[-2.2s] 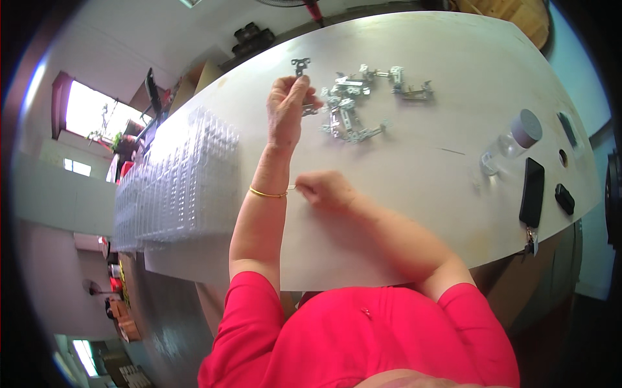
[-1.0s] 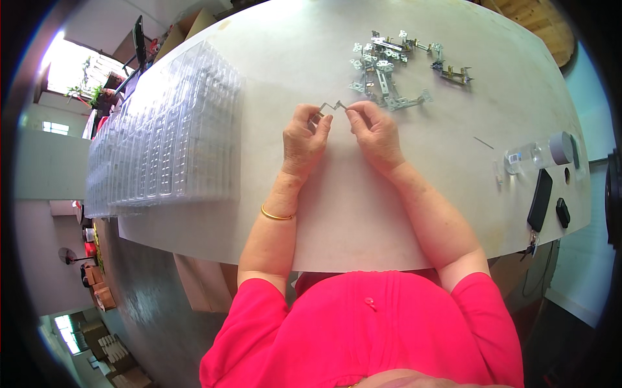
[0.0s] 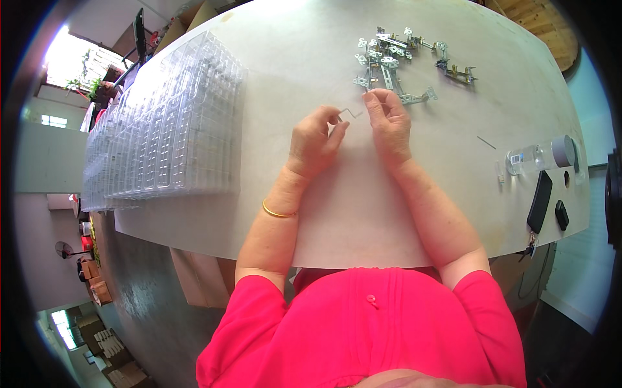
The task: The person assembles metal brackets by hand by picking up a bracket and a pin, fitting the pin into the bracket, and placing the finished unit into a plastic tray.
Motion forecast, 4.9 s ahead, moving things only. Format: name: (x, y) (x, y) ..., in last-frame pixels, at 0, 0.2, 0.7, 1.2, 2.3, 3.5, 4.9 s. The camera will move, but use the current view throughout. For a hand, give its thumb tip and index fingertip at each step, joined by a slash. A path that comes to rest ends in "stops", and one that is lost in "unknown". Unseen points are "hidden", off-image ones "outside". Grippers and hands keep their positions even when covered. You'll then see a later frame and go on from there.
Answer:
silver metal bracket: (338, 115) (315, 107) (318, 108) (326, 113) (331, 115) (312, 105) (317, 109)
thin metal pin: (367, 91) (350, 96) (345, 102) (340, 102) (347, 103) (346, 104) (339, 107)
left hand: (345, 124)/(338, 116) (326, 109)/(320, 106) (327, 112)/(320, 107) (333, 120)/(327, 111) (335, 121)/(333, 112) (307, 101)/(322, 107) (320, 108)/(326, 119)
right hand: (365, 97)/(364, 98) (357, 101)/(356, 104) (350, 110)/(349, 109) (355, 106)/(346, 104) (347, 115)/(349, 112) (350, 107)/(345, 110) (345, 114)/(345, 115)

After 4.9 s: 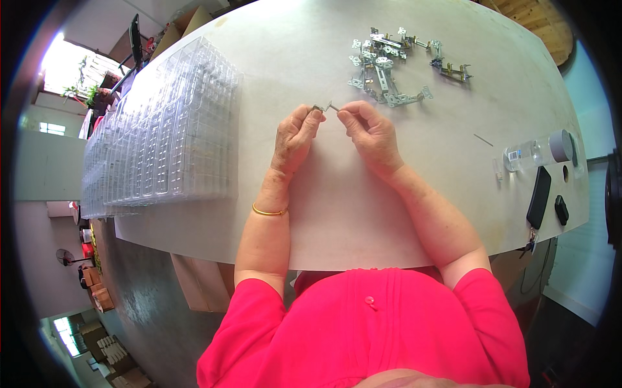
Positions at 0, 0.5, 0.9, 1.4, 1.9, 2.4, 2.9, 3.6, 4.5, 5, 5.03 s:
silver metal bracket: (314, 112) (317, 111) (317, 112) (326, 118) (314, 109) (318, 111) (332, 118) (342, 131) (346, 116) (332, 103) (332, 103)
thin metal pin: (335, 109) (336, 110) (335, 109) (332, 111) (339, 103) (336, 108) (333, 107) (345, 102) (355, 95) (340, 102) (340, 102)
left hand: (316, 110)/(323, 121) (315, 110)/(326, 122) (317, 112)/(325, 123) (333, 122)/(323, 130) (310, 109)/(324, 122) (315, 111)/(326, 123) (330, 120)/(335, 130) (346, 134)/(339, 140) (336, 124)/(347, 121) (331, 118)/(331, 107) (331, 119)/(331, 107)
right hand: (341, 116)/(342, 117) (340, 116)/(341, 117) (340, 115)/(342, 116) (339, 117)/(341, 114) (345, 108)/(344, 111) (343, 113)/(343, 114) (351, 108)/(341, 114) (348, 102)/(345, 108) (359, 94)/(355, 99) (346, 108)/(346, 107) (346, 109)/(346, 107)

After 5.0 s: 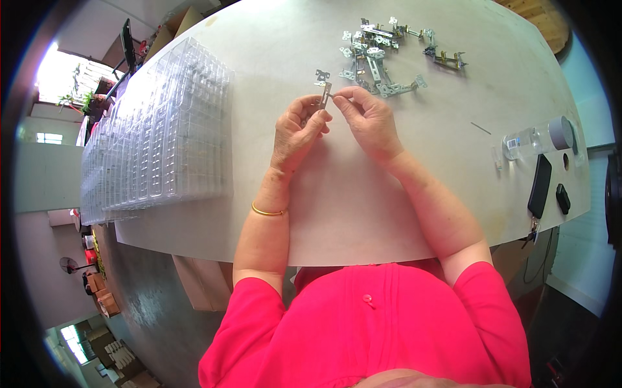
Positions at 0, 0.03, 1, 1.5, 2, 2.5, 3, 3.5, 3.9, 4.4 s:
silver metal bracket: (324, 96) (324, 96) (332, 92) (343, 104) (333, 93) (209, 90) (95, 128) (122, 115) (127, 115) (121, 120)
thin metal pin: (331, 95) (332, 95) (343, 97) (355, 92) (361, 83) (350, 92) (352, 97) (353, 104) (352, 107) (347, 108)
left hand: (323, 112)/(322, 100) (323, 112)/(322, 100) (327, 109)/(327, 97) (341, 114)/(340, 102) (329, 106)/(323, 104) (209, 113)/(203, 106) (95, 130)/(100, 132) (119, 117)/(115, 121) (124, 117)/(118, 122) (120, 123)/(116, 124)
right hand: (338, 101)/(338, 100) (338, 101)/(338, 100) (350, 102)/(348, 105) (363, 86)/(357, 87) (368, 82)/(363, 83) (354, 95)/(352, 97) (357, 102)/(355, 101) (358, 107)/(357, 105) (357, 110)/(356, 108) (352, 111)/(351, 111)

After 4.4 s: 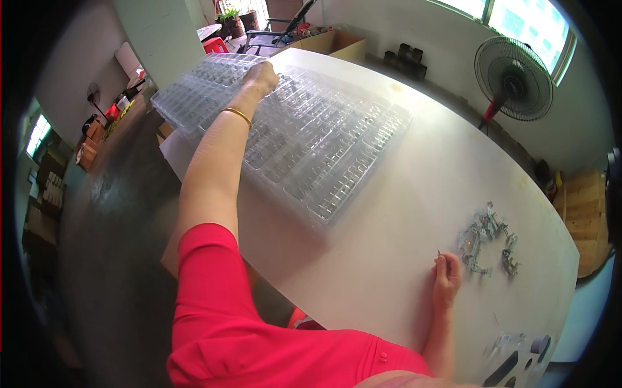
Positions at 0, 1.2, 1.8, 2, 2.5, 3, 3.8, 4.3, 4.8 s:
thin metal pin: (439, 253) (436, 257) (423, 252) (409, 256) hidden hidden (447, 245) (450, 243) (454, 243)
silver metal bracket: hidden hidden hidden hidden hidden (479, 256) (430, 233) (433, 243) (431, 238)
left hand: (275, 78)/(269, 73) (277, 83)/(271, 82) (437, 145)/(441, 135) (479, 255)/(485, 248) (464, 262)/(465, 252) (489, 248)/(484, 247) (415, 208)/(418, 212) (425, 227)/(428, 230) (431, 240)/(431, 241)
right hand: (441, 258)/(440, 257) (438, 261)/(436, 260) (426, 258)/(428, 256) (412, 259)/(414, 256) (404, 259)/(409, 252) (411, 256)/(410, 254) (450, 248)/(445, 246) (451, 249)/(448, 247) (454, 248)/(451, 246)

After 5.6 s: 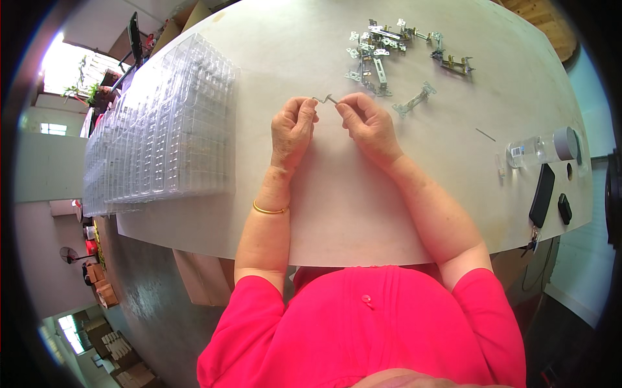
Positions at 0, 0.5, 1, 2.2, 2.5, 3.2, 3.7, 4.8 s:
thin metal pin: (333, 101) (331, 102) (346, 91) (330, 102) (330, 102) (335, 109) hidden (330, 104)
silver metal bracket: (315, 103) (318, 109) (330, 113) (318, 110) (324, 114) (317, 122) (327, 102) (315, 106)
left hand: (310, 100)/(318, 106) (320, 108)/(319, 110) (333, 114)/(333, 114) (316, 106)/(320, 109) (323, 111)/(327, 116) (318, 109)/(326, 119) (303, 100)/(324, 92) (313, 104)/(324, 117)
right hand: (340, 107)/(340, 110) (342, 107)/(341, 100) (350, 98)/(350, 96) (344, 109)/(338, 106) (346, 107)/(336, 110) (343, 109)/(339, 109) (360, 93)/(354, 95) (337, 110)/(335, 114)

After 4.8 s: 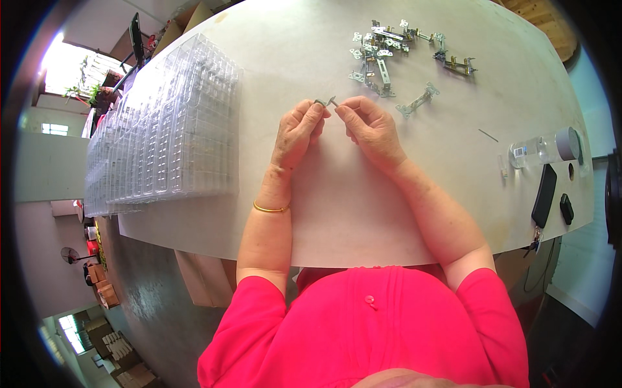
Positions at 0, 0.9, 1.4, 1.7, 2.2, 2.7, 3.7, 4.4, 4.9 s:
thin metal pin: (334, 104) (354, 90) (338, 102) (337, 103) (335, 103) (338, 100) (343, 94) (342, 102) (340, 101)
silver metal bracket: (319, 106) (333, 111) (319, 105) (325, 110) (335, 116) (341, 121) (331, 94) (335, 99) (327, 96)
left hand: (317, 104)/(328, 117) (333, 112)/(336, 125) (313, 103)/(327, 117) (321, 108)/(329, 121) (336, 118)/(330, 127) (345, 126)/(334, 130) (330, 113)/(332, 103) (334, 115)/(329, 98) (324, 109)/(320, 98)
right hand: (342, 110)/(339, 114) (354, 100)/(355, 97) (344, 108)/(344, 111) (346, 109)/(345, 111) (356, 111)/(342, 106) (349, 101)/(345, 99) (350, 103)/(347, 96) (348, 110)/(349, 109) (348, 112)/(348, 112)

